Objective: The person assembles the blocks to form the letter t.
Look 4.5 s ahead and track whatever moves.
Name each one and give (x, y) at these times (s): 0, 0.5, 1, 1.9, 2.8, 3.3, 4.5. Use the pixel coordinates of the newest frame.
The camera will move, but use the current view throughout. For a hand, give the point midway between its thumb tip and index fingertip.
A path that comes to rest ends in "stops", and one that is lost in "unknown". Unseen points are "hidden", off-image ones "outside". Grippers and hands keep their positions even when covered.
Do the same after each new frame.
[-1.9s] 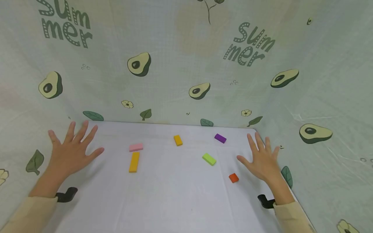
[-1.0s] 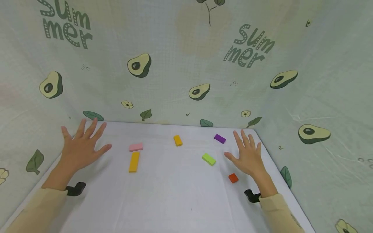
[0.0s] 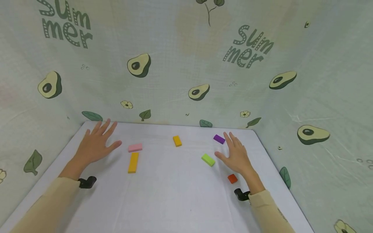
left hand: (116, 134) (121, 135) (125, 138) (132, 144) (134, 147) stops
right hand: (223, 144) (220, 144) (217, 147) (213, 151) (211, 152) (210, 154) (209, 158)

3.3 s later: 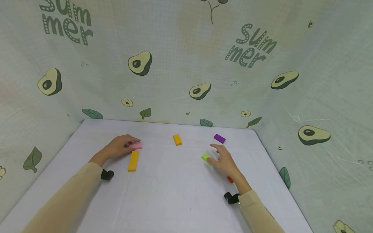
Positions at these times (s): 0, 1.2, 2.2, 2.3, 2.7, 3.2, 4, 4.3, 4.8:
pink block: (136, 146) (136, 146) (136, 145) (136, 145) (136, 145) (136, 145) (142, 142) (146, 143) (154, 147)
left hand: (135, 147) (135, 147) (135, 148) (135, 148) (135, 147) (135, 147) (142, 144) (146, 145) (154, 148)

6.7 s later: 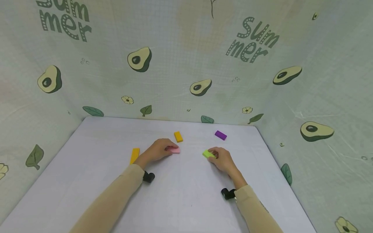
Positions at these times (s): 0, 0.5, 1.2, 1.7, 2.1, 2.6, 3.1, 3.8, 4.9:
lime green block: (209, 154) (209, 155) (209, 155) (209, 154) (209, 154) (208, 154) (203, 153) (195, 151) (188, 150)
right hand: (210, 156) (211, 156) (210, 156) (210, 156) (210, 156) (209, 155) (204, 154) (194, 152) (187, 151)

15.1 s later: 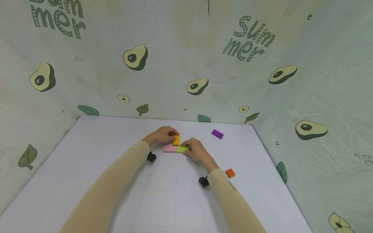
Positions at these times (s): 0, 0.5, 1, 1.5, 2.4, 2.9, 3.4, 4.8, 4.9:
left hand: (177, 138) (177, 139) (177, 139) (177, 140) (178, 139) (177, 138) (173, 135) (146, 145) (144, 147)

